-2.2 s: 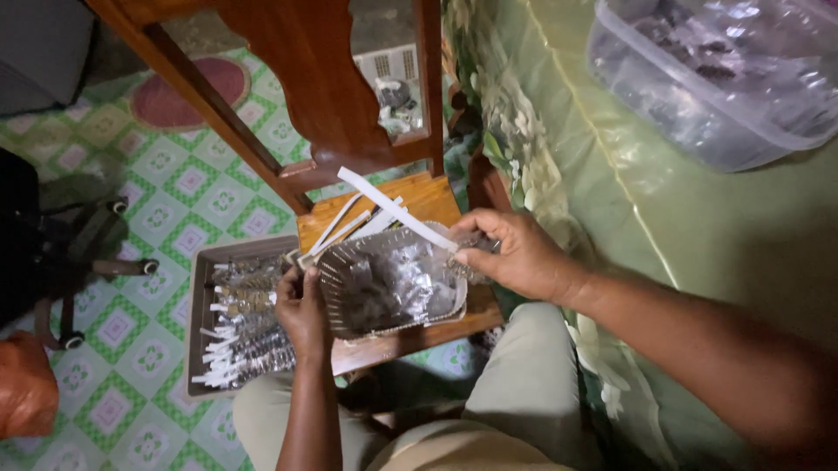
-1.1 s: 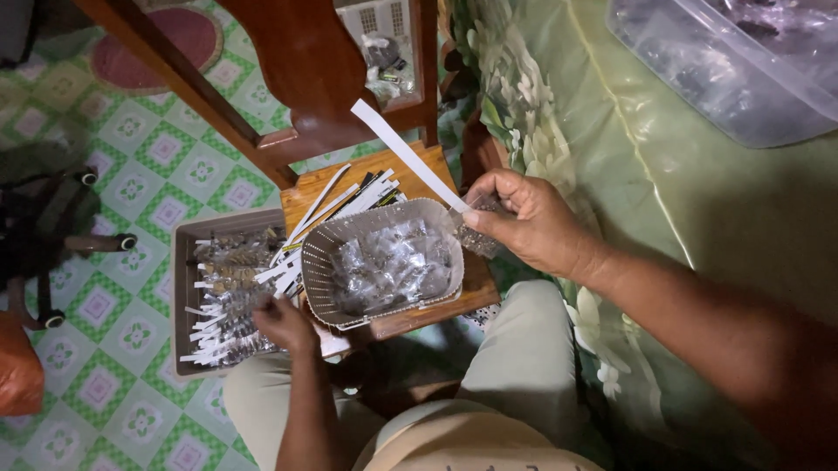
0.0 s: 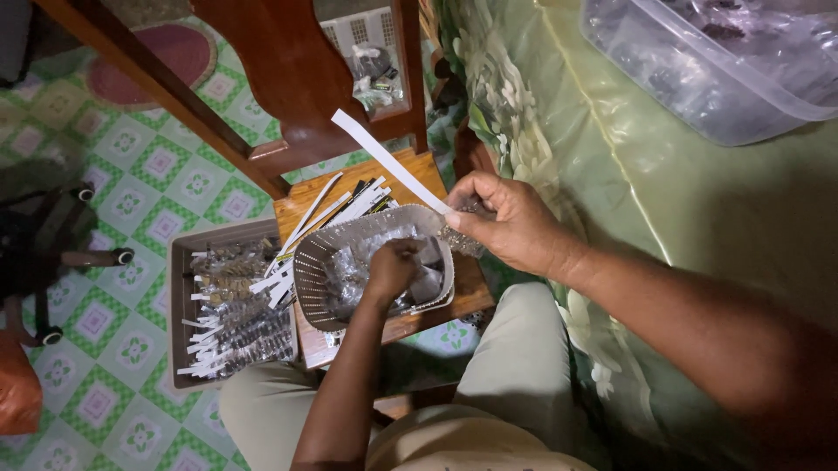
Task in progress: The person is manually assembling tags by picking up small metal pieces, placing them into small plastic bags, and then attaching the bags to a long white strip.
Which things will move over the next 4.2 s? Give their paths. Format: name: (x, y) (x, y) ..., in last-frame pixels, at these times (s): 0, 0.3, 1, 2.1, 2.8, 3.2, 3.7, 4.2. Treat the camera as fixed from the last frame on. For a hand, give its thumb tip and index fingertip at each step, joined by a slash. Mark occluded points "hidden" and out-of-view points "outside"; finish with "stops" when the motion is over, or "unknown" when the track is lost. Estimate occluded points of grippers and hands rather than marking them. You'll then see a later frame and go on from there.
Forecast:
white strip with small bags attached: (422, 192) (421, 194) (401, 236) (392, 243) (396, 251) (399, 254) (401, 252) (407, 240)
small clear filled bag: (422, 254) (393, 263) (416, 267) (430, 262) (435, 271) (440, 278) (440, 278) (437, 269)
left hand: (413, 262)/(422, 254) (404, 263)/(402, 259) (398, 264)/(397, 256) (417, 258)/(403, 258) (423, 261)/(408, 268) (432, 266)/(418, 277) (426, 264)/(416, 272) (279, 260)/(285, 263)
right hand: (449, 213)/(449, 199) (451, 216)/(450, 200) (437, 252)/(430, 241) (445, 260)/(426, 248) (433, 277)/(423, 259) (439, 266)/(435, 260) (442, 266)/(435, 262) (446, 256)/(440, 253)

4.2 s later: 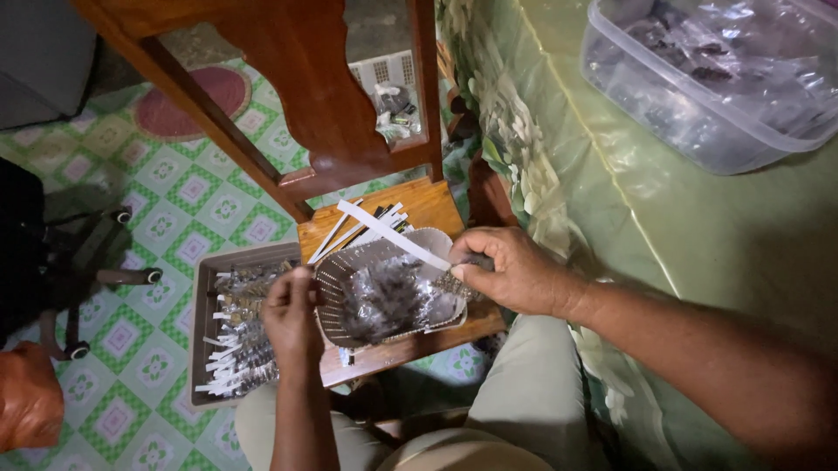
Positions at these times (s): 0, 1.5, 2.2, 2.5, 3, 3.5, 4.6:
white strip with small bags attached: (422, 254) (482, 229) (436, 255) (429, 270) (418, 295) (419, 320) (424, 328)
small metal stapler: hidden (325, 315) (354, 306) (382, 316) (407, 324) (411, 326) (432, 335)
left hand: (304, 273)/(308, 276) (318, 305)/(314, 306) (380, 323)/(355, 293) (411, 334)/(384, 302) (440, 338)/(410, 309) (442, 348)/(414, 306) (446, 344)/(434, 327)
right hand: (458, 269)/(452, 267) (512, 254)/(509, 252) (472, 278)/(467, 265) (467, 287)/(467, 285) (463, 306)/(456, 297) (463, 329)/(458, 320) (456, 346)/(440, 308)

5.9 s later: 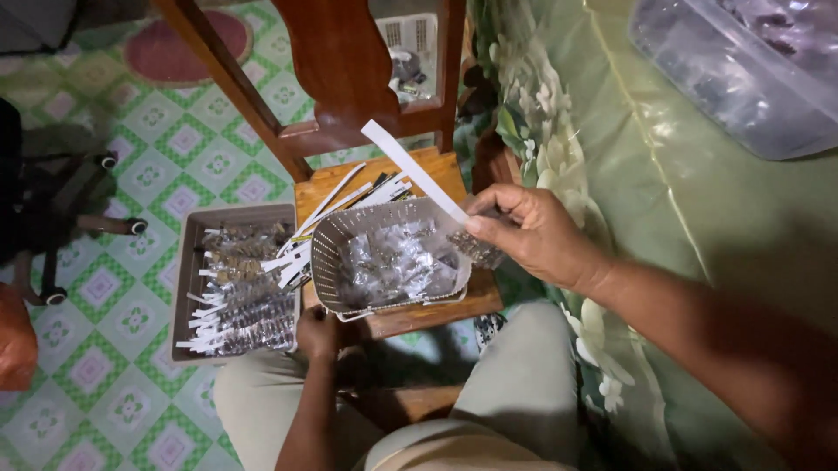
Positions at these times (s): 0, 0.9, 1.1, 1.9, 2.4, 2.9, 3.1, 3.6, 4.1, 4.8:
white strip with small bags attached: (443, 200) (456, 177) (456, 176) (453, 175) (453, 173) (453, 171) (454, 173) stops
left hand: (334, 307)/(325, 307) (324, 248)/(312, 243) (410, 246)/(414, 233) (422, 240)/(417, 237) (421, 239)/(424, 233) (425, 229)/(420, 219) (393, 237)/(395, 233) (422, 267)/(402, 256) (415, 274)/(410, 267) (422, 283)/(443, 275)
right hand: (465, 220)/(462, 208) (476, 199)/(475, 191) stops

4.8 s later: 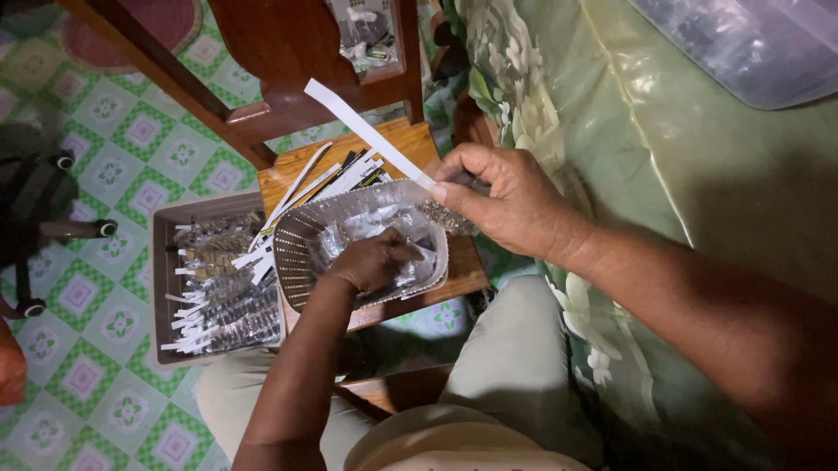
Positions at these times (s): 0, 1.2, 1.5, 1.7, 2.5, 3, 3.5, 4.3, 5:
white strip with small bags attached: (406, 166) (417, 149) (414, 141) (414, 140) (413, 144) (413, 146) (412, 147) (410, 151) (410, 156)
small clear filled bag: hidden (370, 223) (361, 235) (352, 227) hidden hidden hidden hidden hidden
left hand: (398, 271)/(421, 261) (370, 219)/(365, 201) (359, 232)/(362, 217) (346, 229)/(348, 210) (313, 209)/(324, 212) (325, 218)/(327, 218) (348, 229)/(343, 223) (363, 223)/(357, 198) (368, 235)/(369, 222)
right hand: (435, 186)/(429, 179) (441, 175)/(434, 132) (455, 175)/(432, 189) (461, 179)/(431, 190) (458, 181)/(432, 193) (457, 180)/(432, 194) (458, 180)/(432, 195) (457, 186)/(429, 199) (458, 187)/(430, 203)

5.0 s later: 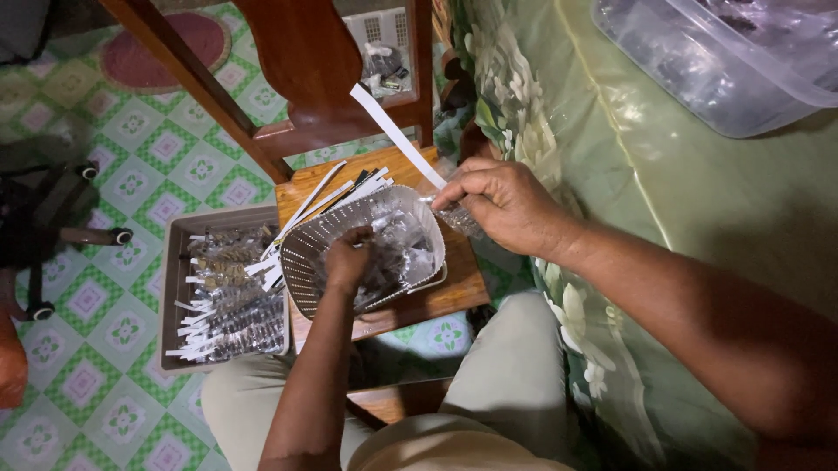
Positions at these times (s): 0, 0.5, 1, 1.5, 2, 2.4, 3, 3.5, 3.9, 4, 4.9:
white strip with small bags attached: (422, 165) (424, 163) (417, 178) (414, 192) (409, 202) (414, 199) (402, 203) stops
small clear filled bag: (369, 239) (346, 239) (392, 237) (407, 237) (402, 244) (375, 236) (418, 221) (423, 226) (424, 226) (423, 226) (428, 231)
left hand: (375, 246)/(377, 234) (357, 241)/(321, 208) (387, 242)/(375, 227) (402, 248)/(389, 221) (412, 254)/(405, 242) (365, 244)/(361, 237) (403, 214)/(394, 200) (403, 214)/(402, 218) (396, 216)/(396, 215) (396, 216)/(399, 214) (401, 221)/(403, 218)
right hand: (463, 194)/(438, 206) (465, 197)/(438, 205) (438, 236)/(425, 221) (432, 231)/(428, 234) (429, 240)/(427, 239) (438, 228)/(414, 159) (430, 234)/(415, 195) (426, 242)/(413, 203) (425, 242)/(411, 202) (425, 244)/(412, 203) (422, 234)/(417, 213)

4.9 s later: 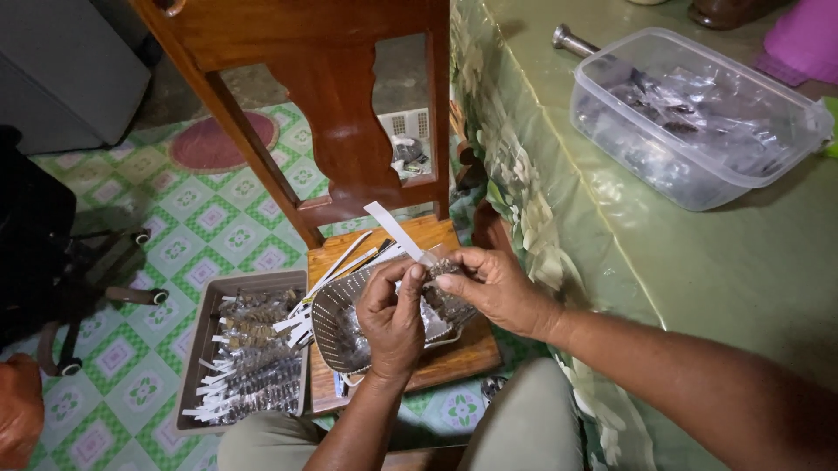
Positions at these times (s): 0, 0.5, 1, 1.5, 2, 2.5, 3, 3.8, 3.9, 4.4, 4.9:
white strip with small bags attached: (416, 254) (418, 252) (421, 256) (426, 260) (428, 260) (418, 259) (421, 259) (424, 260) (426, 260) (434, 255) (431, 254)
left hand: (418, 266)/(420, 264) (421, 266)/(425, 263) (433, 269)/(431, 270) (438, 273)/(436, 279) (443, 277)/(438, 283) (429, 270)/(429, 276) (434, 272)/(434, 276) (440, 275)/(439, 279) (441, 281)/(437, 270) (272, 346)/(274, 350) (329, 356)/(329, 367)
right hand: (435, 279)/(431, 263) (436, 277)/(432, 262) (439, 278)/(439, 271) (440, 271)/(440, 271) (446, 271)/(444, 272) (442, 284)/(440, 266) (445, 277)/(442, 265) (448, 275)/(444, 265) (448, 274)/(443, 263) (454, 268)/(449, 258) (454, 272)/(448, 262)

